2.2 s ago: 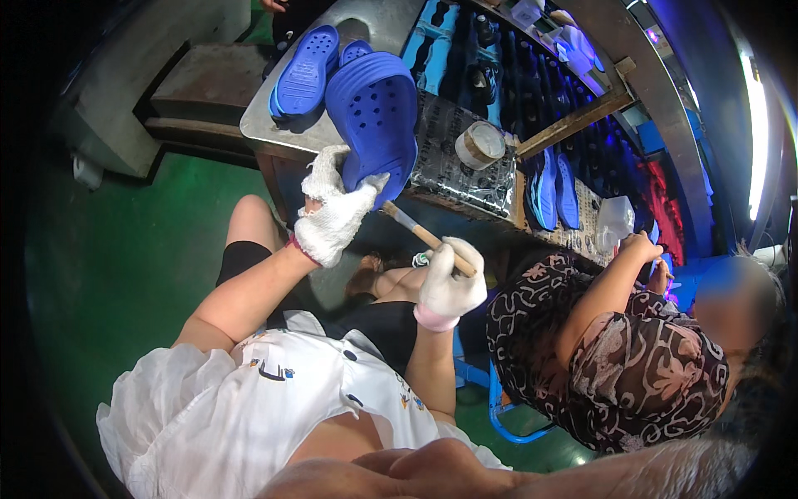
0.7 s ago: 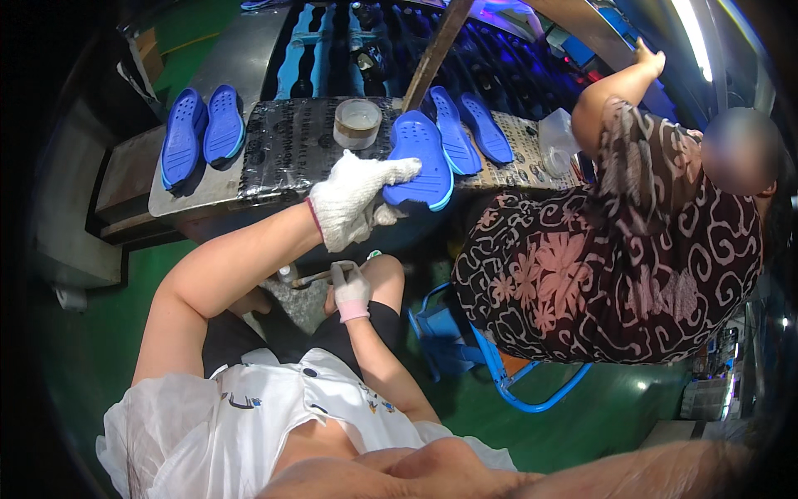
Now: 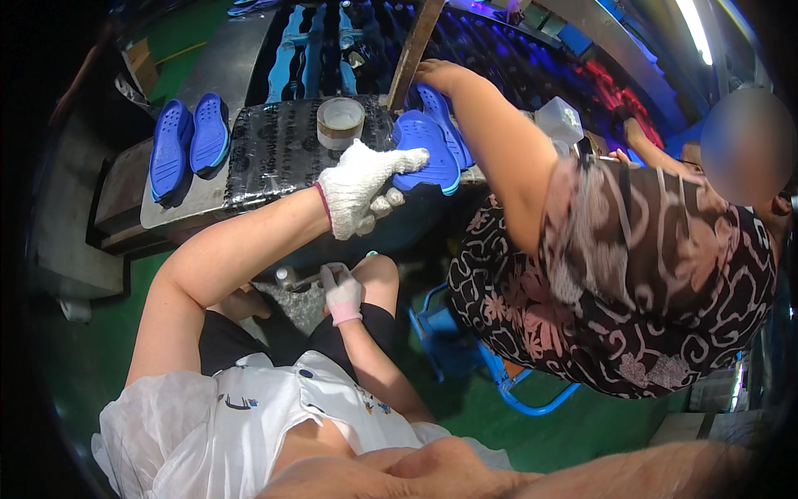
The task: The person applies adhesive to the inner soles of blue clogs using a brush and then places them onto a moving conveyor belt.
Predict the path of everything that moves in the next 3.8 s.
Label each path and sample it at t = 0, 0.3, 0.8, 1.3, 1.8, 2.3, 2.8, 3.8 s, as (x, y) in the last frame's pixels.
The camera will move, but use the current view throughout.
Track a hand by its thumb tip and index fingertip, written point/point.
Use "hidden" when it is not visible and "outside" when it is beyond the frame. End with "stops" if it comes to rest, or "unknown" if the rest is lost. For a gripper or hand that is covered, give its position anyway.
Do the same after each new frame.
wooden-handled glue brush: (312, 278) (323, 267) (345, 245) (337, 253) (330, 260) (324, 266) (332, 272) (318, 259)
stack of blue clog soles: (424, 152) (418, 192) (273, 224) (363, 210) (438, 131) stops
stack of blue clog soles: (171, 150) (171, 150) (171, 150) (171, 150) (171, 150) (171, 150) (182, 142) (159, 193)
left hand: (429, 156)/(406, 181) (418, 211)/(408, 226) (290, 258)/(273, 243) (356, 247)/(344, 228) (475, 194)/(462, 180) (161, 179)/(150, 184) (165, 162)/(160, 172) (169, 225)/(146, 218)
right hand: (324, 268)/(327, 269) (331, 266)/(332, 263) (373, 266)/(363, 251) (351, 274)/(339, 261) (339, 262)/(335, 260) (337, 266)/(335, 260) (347, 267)/(345, 262) (347, 268)/(345, 256)

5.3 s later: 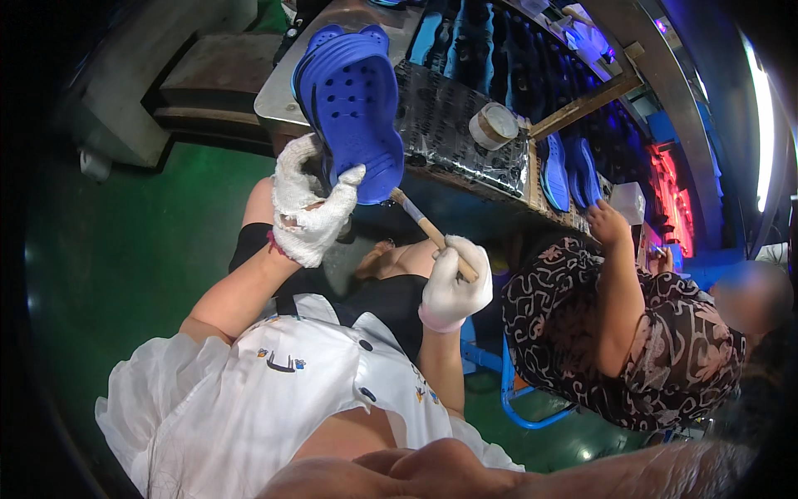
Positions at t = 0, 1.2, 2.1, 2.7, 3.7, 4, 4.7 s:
wooden-handled glue brush: (433, 233) (403, 241) (401, 236) (402, 239) (442, 229) (441, 235) (454, 227)
stack of blue clog soles: (353, 119) (491, 168) (566, 169) stops
stack of blue clog soles: hidden (389, 54) (389, 54) (366, 79) (350, 118) stops
left hand: (356, 174)/(329, 139) (473, 174)/(461, 159) (368, 95)/(366, 81) (346, 102)/(338, 99) (392, 174)/(392, 171) (387, 175)/(391, 165) (382, 175)/(386, 166)
right hand: (461, 252)/(456, 239) (423, 240)/(419, 241) (421, 235)/(417, 236) (421, 235)/(417, 238) (454, 248)/(459, 240) (451, 251)/(456, 244) (477, 249)/(479, 236)

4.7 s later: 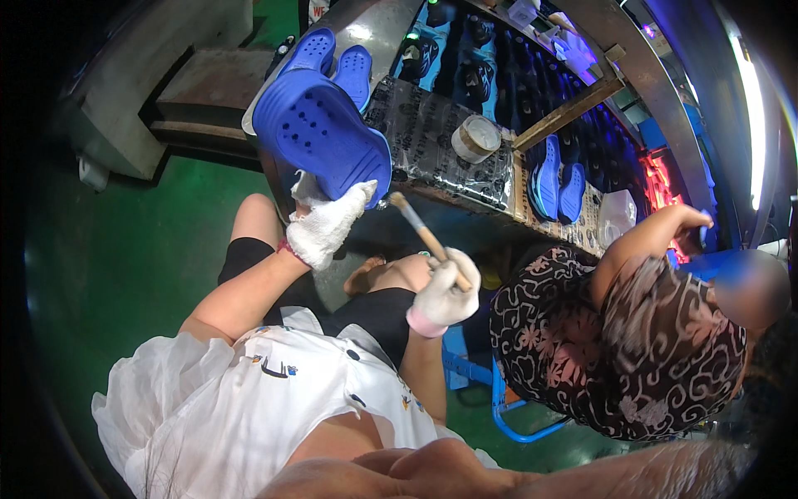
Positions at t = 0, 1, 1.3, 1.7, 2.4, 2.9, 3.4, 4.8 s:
wooden-handled glue brush: (430, 241) (398, 247) (391, 246) (382, 246) (369, 244) (367, 248) (387, 238) (421, 253)
stack of blue clog soles: (324, 137) (343, 160) (377, 235) (441, 222) (543, 179) stops
stack of blue clog soles: (309, 55) (309, 55) (309, 55) (309, 55) (309, 55) (305, 75) (302, 78) (325, 129)
left hand: (360, 191)/(366, 182) (378, 202)/(371, 191) (387, 270)/(390, 246) (434, 269)/(437, 225) (493, 225)/(503, 208) (295, 80)/(279, 74) (296, 107)/(290, 104) (331, 190)/(303, 171)
right hand: (454, 263)/(455, 250) (415, 254)/(406, 243) (418, 251)/(401, 236) (404, 251)/(393, 243) (387, 247)/(375, 242) (396, 247)/(384, 246) (412, 243)/(408, 240) (446, 273)/(442, 258)

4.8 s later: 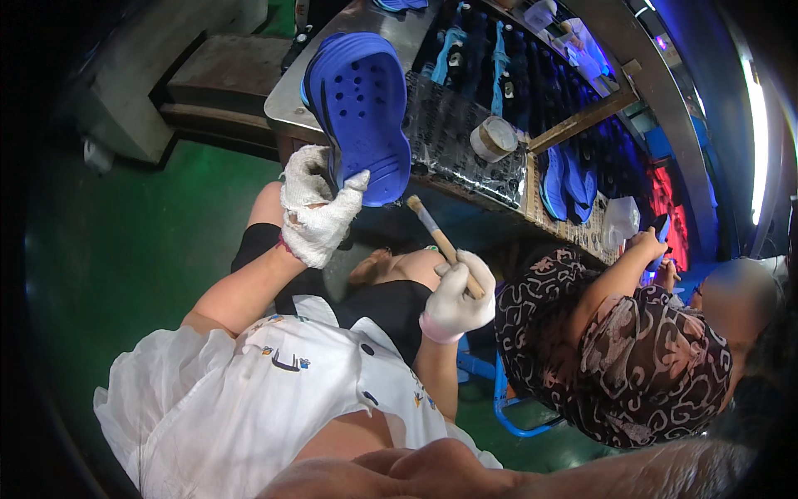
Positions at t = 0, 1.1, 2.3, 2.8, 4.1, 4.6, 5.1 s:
wooden-handled glue brush: (444, 245) (426, 254) (393, 245) (446, 222) (535, 143) (458, 214) (462, 225)
stack of blue clog soles: (360, 119) (351, 125) (559, 179) stops
stack of blue clog soles: hidden hidden (390, 68) (378, 62) (358, 84) (396, 99) (385, 106)
left hand: (357, 179)/(331, 157) (356, 178)/(329, 159) (512, 203)/(516, 194) (358, 111)/(353, 103) (357, 116)/(349, 109) (396, 161)/(374, 141) (386, 164)/(368, 146)
right hand: (466, 265)/(463, 251) (454, 273)/(450, 258) (417, 245)/(412, 245) (480, 236)/(474, 231) (546, 154)/(548, 151) (486, 228)/(486, 221) (487, 236)/(488, 230)

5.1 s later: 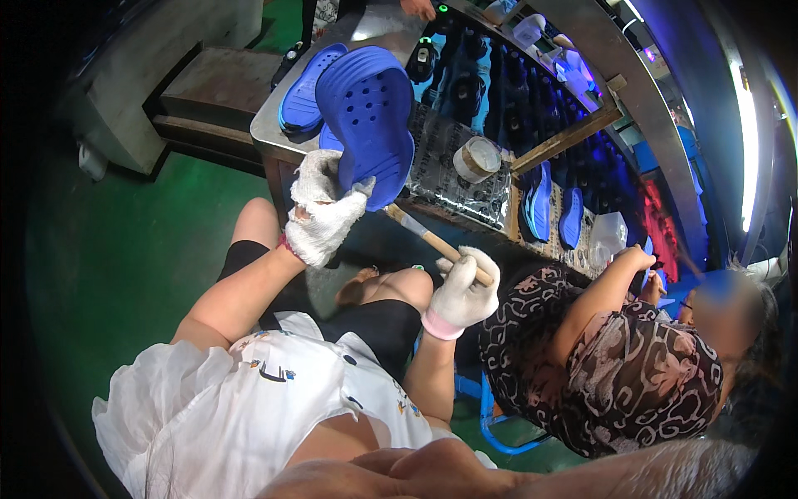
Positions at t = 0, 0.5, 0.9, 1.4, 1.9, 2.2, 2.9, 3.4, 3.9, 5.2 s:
wooden-handled glue brush: (436, 242) (430, 252) (380, 269) (385, 261) (383, 262) (384, 268) (387, 270) (383, 262) (396, 247) (391, 265)
stack of blue clog soles: (369, 127) (374, 133) (439, 192) (540, 203) stops
stack of blue clog soles: (309, 87) (309, 87) (309, 87) (309, 87) (309, 87) (311, 90) (316, 94) (309, 98) (338, 142) (317, 147)
left hand: (365, 183)/(347, 165) (370, 188)/(353, 168) (455, 220)/(440, 212) (561, 249)/(550, 243) (292, 94)/(276, 76) (298, 95)/(282, 94) (302, 94)/(287, 91) (296, 106)/(292, 104) (324, 191)/(299, 170) (313, 202)/(287, 181)
right hand: (462, 253)/(462, 246) (459, 261)/(457, 255) (414, 269)/(407, 270) (407, 261)/(399, 261) (405, 260)/(401, 262) (408, 264)/(404, 267) (407, 266)/(402, 269) (405, 261)/(401, 262) (424, 263)/(426, 251) (414, 280)/(413, 272)

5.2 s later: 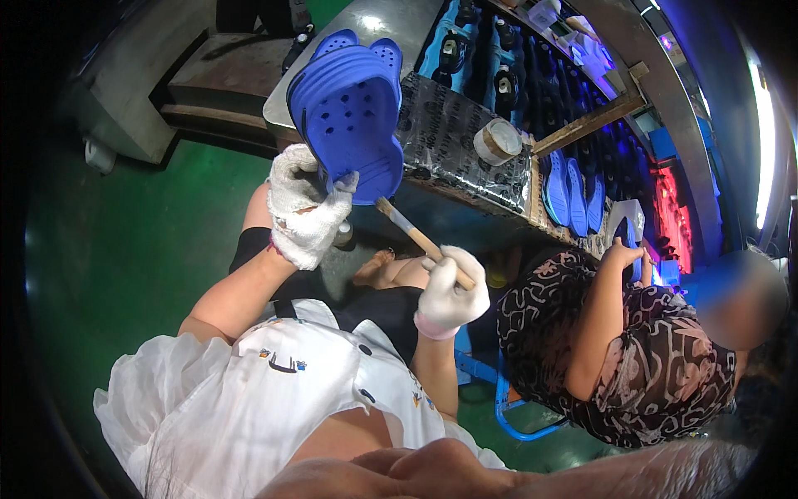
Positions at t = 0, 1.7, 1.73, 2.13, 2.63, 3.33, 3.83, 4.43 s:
wooden-handled glue brush: (425, 243) (539, 154) (535, 151) (533, 148) (525, 220) (439, 241) (441, 247) (445, 248)
stack of blue clog soles: (352, 125) (571, 187) stops
stack of blue clog soles: hidden (369, 94) (369, 94) (360, 101) (332, 84) (347, 123) (348, 117) (354, 115)
left hand: (349, 179)/(323, 157) (341, 143)/(342, 133) (337, 146)/(337, 134) (317, 125)/(310, 130) (372, 134)/(372, 115) (382, 188)/(382, 179) (377, 184)/(383, 177) (387, 186)/(385, 177)
right hand: (448, 259)/(447, 251) (550, 159)/(550, 155) (544, 152)/(546, 151) (540, 154)/(543, 149) (555, 250)/(550, 238) (451, 254)/(458, 247) (458, 260)/(463, 252) (458, 260)/(465, 254)

